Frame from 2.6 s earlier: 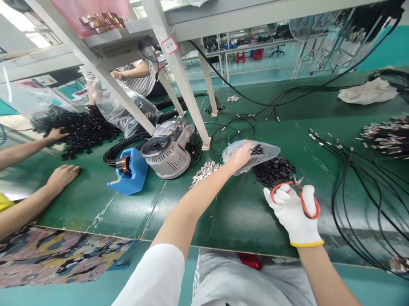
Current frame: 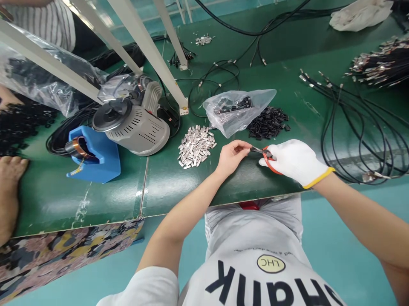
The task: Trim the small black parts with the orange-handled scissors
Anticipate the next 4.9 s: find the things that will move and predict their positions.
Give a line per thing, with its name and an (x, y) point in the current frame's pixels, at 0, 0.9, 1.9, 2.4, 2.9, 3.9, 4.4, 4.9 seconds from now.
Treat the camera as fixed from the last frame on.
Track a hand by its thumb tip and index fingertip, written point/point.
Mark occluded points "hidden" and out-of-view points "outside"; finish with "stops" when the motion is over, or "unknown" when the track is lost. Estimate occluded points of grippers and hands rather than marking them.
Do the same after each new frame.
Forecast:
right hand: (263, 161)/(273, 155) (266, 159)/(279, 156) (259, 166)/(273, 159) (257, 166)/(272, 158) stops

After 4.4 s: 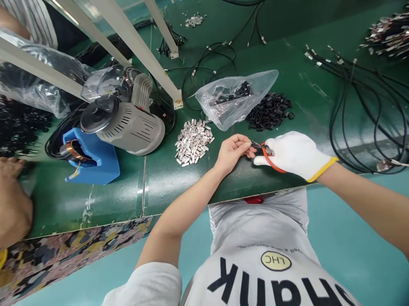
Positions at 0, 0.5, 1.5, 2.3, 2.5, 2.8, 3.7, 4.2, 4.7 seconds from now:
right hand: (257, 160)/(275, 152) (256, 159)/(274, 152) (255, 159)/(275, 152) (257, 158)/(277, 153) (257, 159)/(276, 153) (256, 158)/(275, 154) (252, 156)/(272, 154) stops

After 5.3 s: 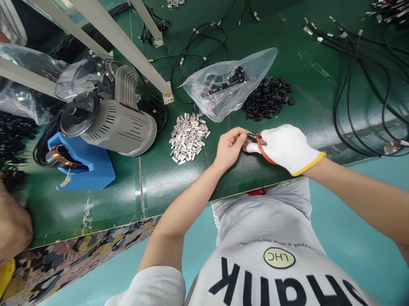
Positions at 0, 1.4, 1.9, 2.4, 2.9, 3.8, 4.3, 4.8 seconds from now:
orange-handled scissors: (260, 143) (259, 144) (263, 141) (267, 139) (272, 136) (237, 124) (264, 133) (260, 134)
small black part: (249, 134) (249, 134) (247, 135) (247, 135) (228, 120) (189, 111) (244, 131) (250, 137)
left hand: (251, 133)/(251, 138) (249, 132)/(249, 137) (244, 131)/(243, 136) (245, 132)/(240, 138) (222, 116)/(225, 120) (180, 107)/(187, 112) (243, 128)/(243, 128) (249, 128)/(245, 141)

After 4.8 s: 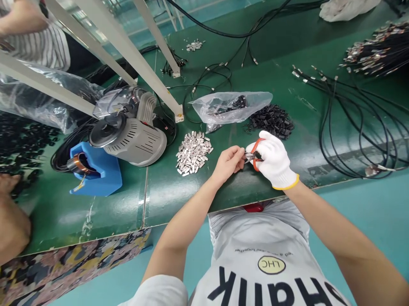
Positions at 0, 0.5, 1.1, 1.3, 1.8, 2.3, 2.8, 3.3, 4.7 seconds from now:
orange-handled scissors: (255, 153) (258, 153) (258, 157) (258, 158) (259, 159) (258, 161) stops
right hand: (254, 156)/(247, 151) (251, 157)/(260, 152) (252, 165)/(264, 156) (254, 165)/(267, 156) (253, 167)/(269, 158) (252, 167)/(268, 160) (253, 164)/(269, 159) (249, 166)/(266, 160) (248, 167)/(264, 163)

